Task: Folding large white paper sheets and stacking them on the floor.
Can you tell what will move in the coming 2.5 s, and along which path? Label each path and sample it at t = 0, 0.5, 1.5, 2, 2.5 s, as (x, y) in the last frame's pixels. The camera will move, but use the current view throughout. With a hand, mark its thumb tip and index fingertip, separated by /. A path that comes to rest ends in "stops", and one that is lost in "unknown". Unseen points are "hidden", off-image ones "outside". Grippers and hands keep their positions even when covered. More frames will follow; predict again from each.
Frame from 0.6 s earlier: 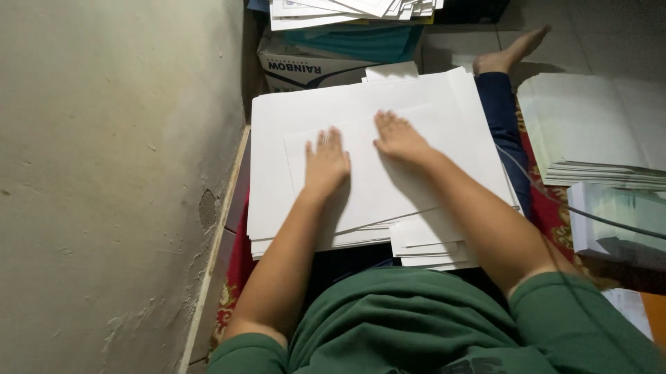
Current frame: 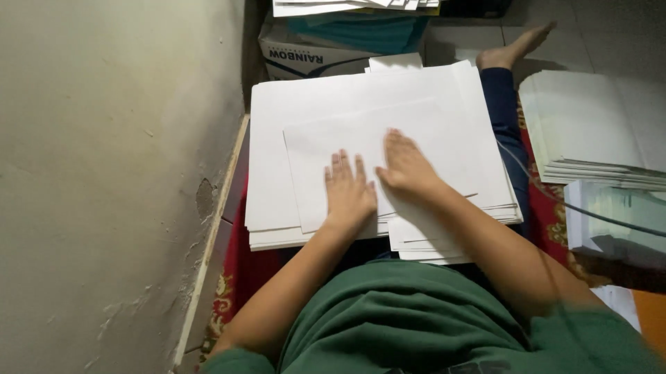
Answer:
left hand: (374, 184)/(357, 156) (311, 160)/(289, 139) (341, 139)/(332, 120) (333, 196)/(317, 170) (335, 204)/(315, 179)
right hand: (375, 169)/(386, 138) (422, 145)/(434, 120) (366, 134)/(370, 109) (429, 171)/(459, 160) (444, 161)/(465, 162)

